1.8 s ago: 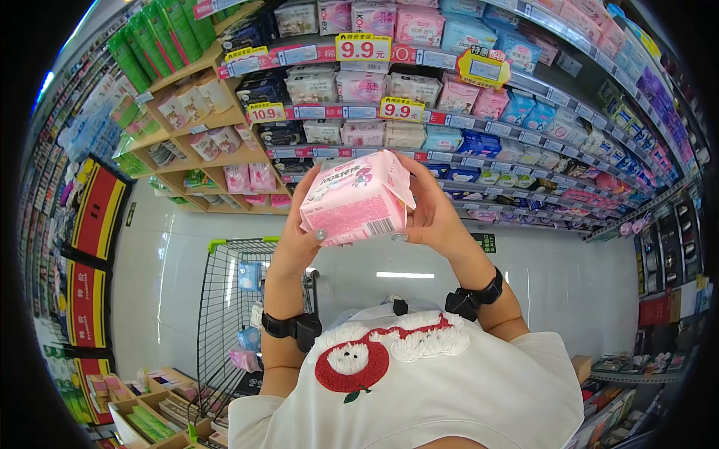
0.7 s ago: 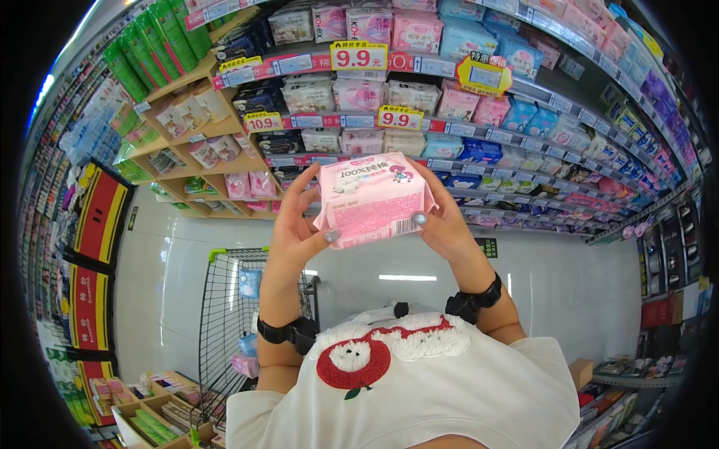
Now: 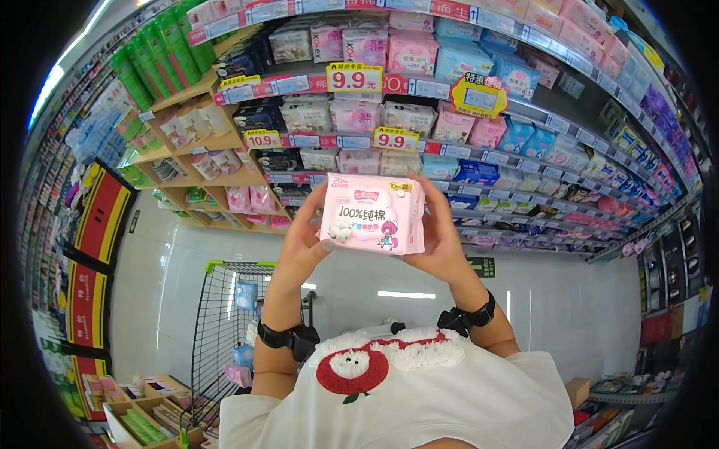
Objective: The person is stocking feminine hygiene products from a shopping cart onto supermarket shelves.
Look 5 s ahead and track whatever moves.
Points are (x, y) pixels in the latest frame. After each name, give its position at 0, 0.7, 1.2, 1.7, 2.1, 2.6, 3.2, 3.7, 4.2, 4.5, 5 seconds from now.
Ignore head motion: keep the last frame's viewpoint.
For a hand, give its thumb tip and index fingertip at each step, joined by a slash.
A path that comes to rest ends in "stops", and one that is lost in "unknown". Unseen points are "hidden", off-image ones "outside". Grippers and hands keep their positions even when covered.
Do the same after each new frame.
pink cotton sanitary pad pack: (372, 214) (455, 201) (453, 194) (410, 122) (397, 92) (419, 32) (416, 27) (420, 31) (423, 29) (411, 20) (411, 20)
left hand: (341, 242)/(324, 182) (439, 222)/(412, 167) (437, 213)/(420, 164) (402, 156)/(384, 103) (376, 126)/(370, 85) (402, 56)/(390, 23) (403, 49)/(405, 20) (411, 42)/(403, 15) (427, 47)/(416, 15) (428, 85)/(423, 50) (359, 265)/(353, 273)
right hand: (395, 259)/(421, 174) (468, 240)/(491, 180) (463, 216)/(487, 170) (412, 152)/(413, 142) (407, 122)/(405, 107) (435, 54)/(445, 27) (429, 38)/(440, 18) (433, 27)/(437, 26) (431, 22)/(435, 22) (443, 30)/(450, 22) (409, 200)/(398, 198)

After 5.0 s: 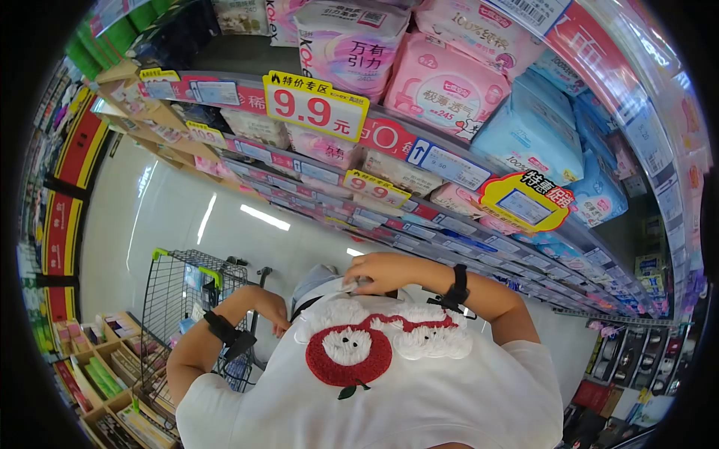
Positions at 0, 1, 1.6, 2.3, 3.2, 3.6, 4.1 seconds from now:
left hand: (285, 333)/(280, 332) (317, 303)/(303, 297) (279, 347)/(290, 299) (277, 339)/(278, 304) (254, 334)/(255, 301) (253, 357)/(251, 327) (312, 434)/(311, 434)
right hand: (358, 290)/(346, 280) (347, 301)/(326, 283) (356, 285)/(340, 279) (346, 281)/(331, 278) (329, 286)/(314, 281) (317, 305)/(304, 299) (379, 379)/(377, 362)

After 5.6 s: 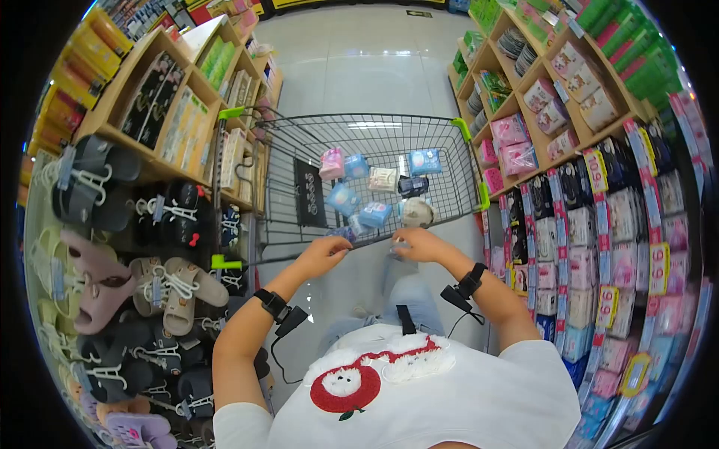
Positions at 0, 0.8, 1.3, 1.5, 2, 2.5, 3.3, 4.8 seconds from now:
light blue sanitary pad pack: (374, 214) (376, 207) (375, 210) (374, 209) (414, 160) (584, 316) (630, 318) (657, 374)
left hand: (345, 253)/(349, 246) (367, 207)/(357, 208) (366, 212)/(362, 212) (370, 212)/(363, 207) (414, 206)/(411, 170) (528, 337)/(562, 326) (635, 308)/(642, 282) (647, 361)/(674, 351)
right hand: (395, 249)/(397, 239) (382, 209)/(386, 220) (376, 203)/(375, 211) (378, 203)/(381, 216) (433, 165)/(435, 167) (593, 353)/(600, 342) (634, 358)/(635, 341) unknown

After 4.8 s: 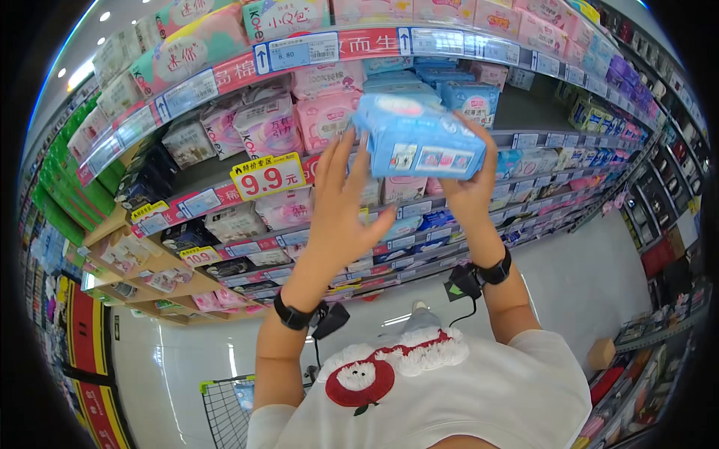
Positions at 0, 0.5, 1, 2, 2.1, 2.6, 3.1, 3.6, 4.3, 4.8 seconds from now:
light blue sanitary pad pack: (420, 138) (459, 94) (497, 81) (466, 70) (462, 72) (453, 73) (449, 74) hidden hidden hidden
left hand: (390, 205)/(367, 141) (430, 154)/(418, 95) (471, 107)/(463, 62) (463, 89)/(443, 50) (462, 88)/(441, 56) (457, 82)/(438, 49) (452, 80)/(430, 52) (452, 89)/(443, 73) (387, 443)/(361, 443) outside
right hand: (434, 163)/(466, 120) (477, 104)/(494, 78) (499, 95)/(514, 69) (478, 61)/(484, 53) (474, 59)/(480, 50) (457, 47)/(459, 36) (455, 49)/(456, 36) (488, 92)/(491, 72) (383, 442)/(360, 447) outside

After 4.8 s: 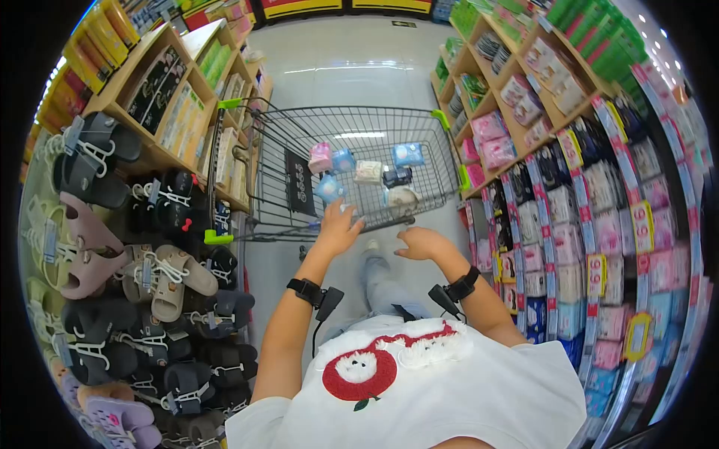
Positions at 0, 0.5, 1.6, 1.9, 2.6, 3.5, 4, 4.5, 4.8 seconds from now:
pink and white Kotex pad pack: (320, 157) (320, 157) (320, 155) (329, 152) (491, 172) (606, 209) (620, 189) (663, 187) (666, 186)
left hand: (360, 225)/(354, 206) (332, 190)/(322, 185) (316, 154)/(315, 161) (324, 149)/(331, 154) (463, 175)/(474, 176) (584, 179)/(607, 214) (609, 208)/(612, 168) (638, 203)/(651, 165) (646, 198)/(658, 168)
right hand: (397, 254)/(401, 240) (345, 178)/(346, 183) (318, 158)/(329, 153) (332, 156)/(341, 155) (477, 193)/(516, 188) (584, 233)/(614, 239) (592, 206)/(635, 209) (657, 208)/(679, 205) (660, 208)/(675, 194)

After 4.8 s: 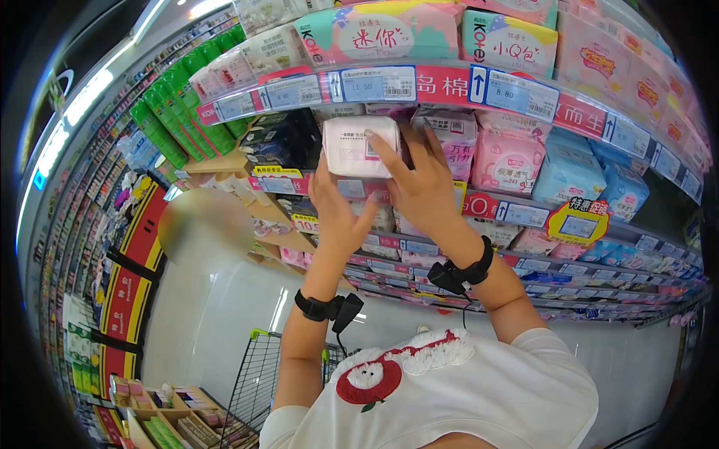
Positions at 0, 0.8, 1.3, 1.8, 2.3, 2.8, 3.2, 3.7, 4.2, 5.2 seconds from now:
pink and white Kotex pad pack: (362, 147) (378, 136) (356, 145) hidden hidden hidden hidden hidden hidden hidden
dark navy sanitary pad pack: (304, 376) (304, 376) (304, 376) (304, 376) (304, 376) (304, 376) (304, 376) (304, 376) (295, 380) (285, 300)
left hand: (374, 197)/(330, 156) (384, 172)/(354, 129) (345, 219)/(309, 189) (292, 390)/(280, 388) (313, 445)/(312, 448) (317, 426)/(317, 427) (315, 403)/(318, 404) (308, 398)/(311, 400) (292, 390)/(294, 391) (286, 338)/(269, 314)
right hand: (399, 171)/(377, 136) (387, 153)/(394, 124) (368, 223)/(361, 206) (285, 385)/(269, 382) (315, 412)/(314, 405) (318, 389)/(318, 380) (323, 384)/(324, 380) (305, 374)/(310, 371) (292, 372)/(298, 366) (300, 309)/(298, 289)

